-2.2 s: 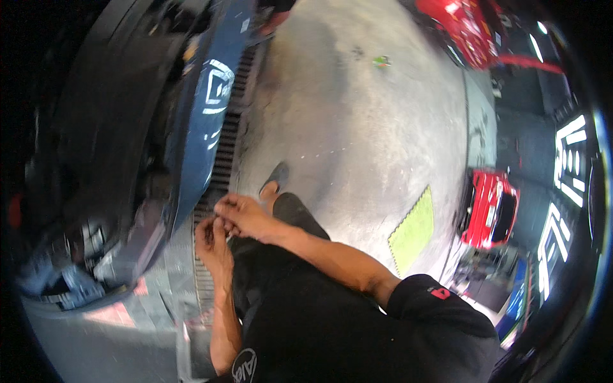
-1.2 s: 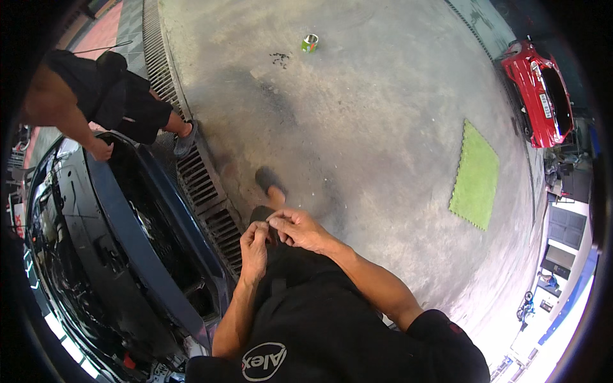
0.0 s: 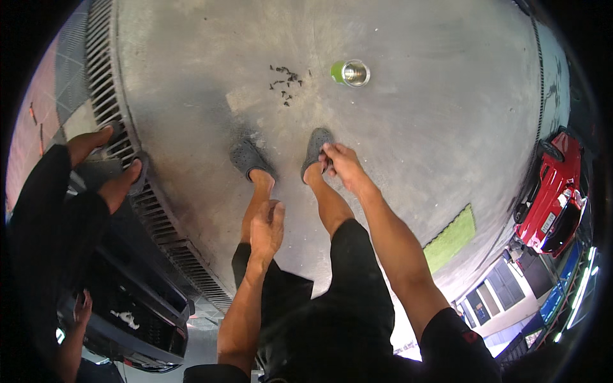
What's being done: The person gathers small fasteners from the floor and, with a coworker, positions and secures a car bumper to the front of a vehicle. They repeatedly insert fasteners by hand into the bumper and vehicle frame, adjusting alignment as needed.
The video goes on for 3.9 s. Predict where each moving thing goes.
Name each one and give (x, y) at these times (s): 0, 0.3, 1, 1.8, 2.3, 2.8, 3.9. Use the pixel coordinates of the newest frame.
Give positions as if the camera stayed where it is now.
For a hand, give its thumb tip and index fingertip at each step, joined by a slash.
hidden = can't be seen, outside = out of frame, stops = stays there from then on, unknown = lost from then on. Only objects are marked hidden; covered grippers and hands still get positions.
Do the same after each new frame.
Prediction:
small black plastic clips: (325, 157) (304, 102) (305, 99) (307, 101) stops
left hand: (281, 204)/(279, 204) (305, 166)/(300, 165) (330, 171)/(326, 165) (330, 168)/(325, 164) (329, 166)/(324, 161) (325, 162)/(320, 156) (329, 166)/(325, 161)
right hand: (326, 141)/(321, 149) (304, 97)/(303, 102) (300, 97)/(303, 95) (303, 102)/(304, 98) (299, 83)/(302, 76) (298, 74)/(303, 72) (317, 87)/(313, 92)

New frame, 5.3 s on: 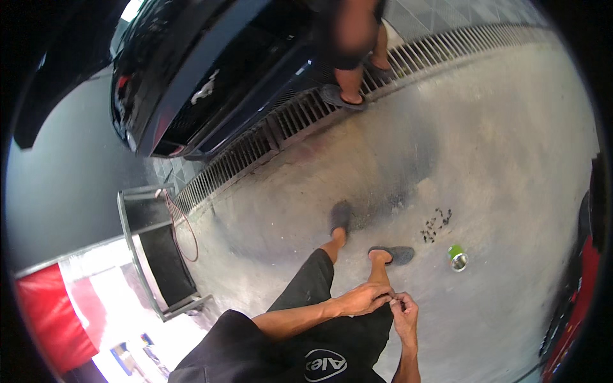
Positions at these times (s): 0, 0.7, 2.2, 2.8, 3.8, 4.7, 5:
few small dark screws: (446, 222) (446, 222) (446, 222) (443, 215) (424, 249) hidden hidden
left hand: (388, 301)/(393, 295) (174, 257)/(177, 250) (349, 318)/(353, 311) (353, 327)/(363, 323) (351, 325)/(363, 323) (354, 322)/(362, 320) (356, 320)/(364, 318)
right hand: (392, 300)/(392, 302) (186, 248)/(195, 258) (423, 248)/(420, 246) (441, 215)/(443, 214) (427, 249)/(423, 246) (436, 229)/(440, 226) (438, 224)/(442, 221)

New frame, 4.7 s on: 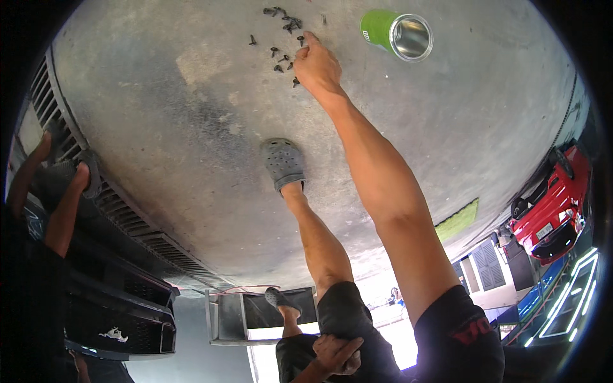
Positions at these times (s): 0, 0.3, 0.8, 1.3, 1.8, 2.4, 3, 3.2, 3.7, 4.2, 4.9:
dark blue car bumper: (117, 316) (117, 316) (117, 316) (117, 316) (117, 316) (117, 316) (117, 316) (117, 316) (117, 316) (129, 326) (130, 321)
few small dark screws: hidden hidden (288, 117) outside outside outside hidden hidden hidden hidden hidden
left hand: (355, 350)/(361, 340) (354, 347)/(360, 338) (357, 340)/(360, 331) (289, 355)/(275, 339) outside (197, 381)/(196, 376) (173, 371)/(172, 369) (170, 367)/(170, 365) (157, 364)/(156, 362) (139, 356)/(139, 354) (139, 354)/(138, 351)
right hand: (301, 50)/(301, 34) (291, 44)/(291, 28) (297, 92)/(299, 102) (270, 336)/(272, 330) outside/(237, 380) (192, 382)/(196, 377) (134, 356)/(130, 351) (135, 350)/(131, 344) (130, 354)/(127, 348) (133, 356)/(139, 354) (139, 350)/(148, 350)

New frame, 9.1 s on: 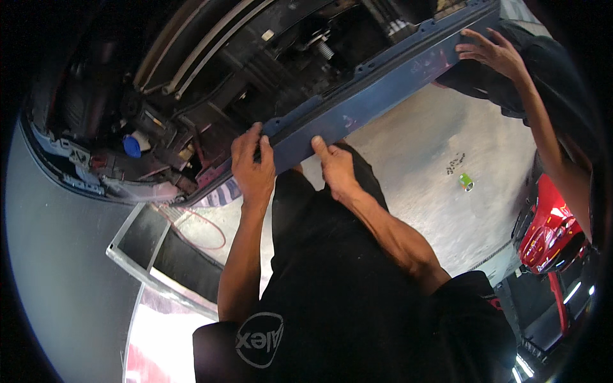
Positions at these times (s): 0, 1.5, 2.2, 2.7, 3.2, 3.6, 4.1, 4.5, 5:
dark blue car bumper: (356, 108) (351, 110) (351, 110) (351, 110) (308, 107) (298, 107) (296, 110) stops
few small dark screws: hidden (287, 187) (216, 223) (215, 218) hidden hidden hidden hidden hidden
left hand: (267, 138)/(257, 130) (288, 195)/(283, 183) (208, 219)/(215, 220) (210, 220)/(212, 211) (210, 179)/(212, 172) (211, 172)/(210, 165) stops
right hand: (315, 136)/(314, 156) (287, 181)/(283, 182) (217, 221)/(219, 219) (212, 216)/(215, 213) (254, 184)/(258, 181) (248, 173)/(257, 166) stops

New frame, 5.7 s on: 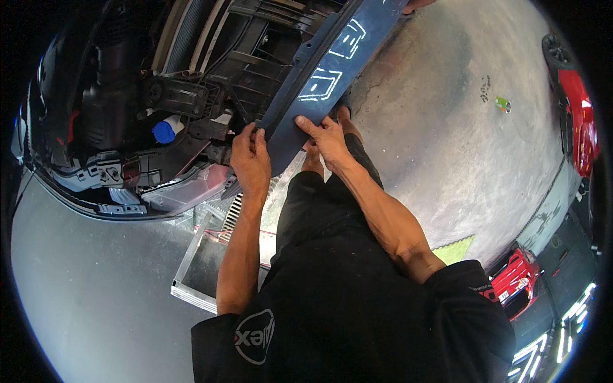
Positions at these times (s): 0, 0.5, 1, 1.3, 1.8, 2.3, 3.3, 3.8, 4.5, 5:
dark blue car bumper: (323, 72) (324, 74) (326, 72) (347, 72) (347, 72) (347, 72) (347, 80) (347, 80) (347, 81) (349, 74)
few small dark screws: hidden hidden hidden (323, 169) (283, 192) (273, 194) hidden hidden hidden hidden
left hand: (261, 133)/(256, 126) (261, 133)/(256, 128) (262, 137)/(254, 126) (291, 180)/(285, 170) (283, 201)/(274, 193) (241, 200)/(237, 198) (236, 183)/(232, 178) (237, 184)/(234, 178) stops
right hand: (297, 120)/(301, 118) (298, 121)/(301, 118) (304, 119)/(306, 122) (321, 157)/(315, 158) (277, 183)/(274, 184) (262, 185)/(268, 186) (258, 181)/(266, 175) stops

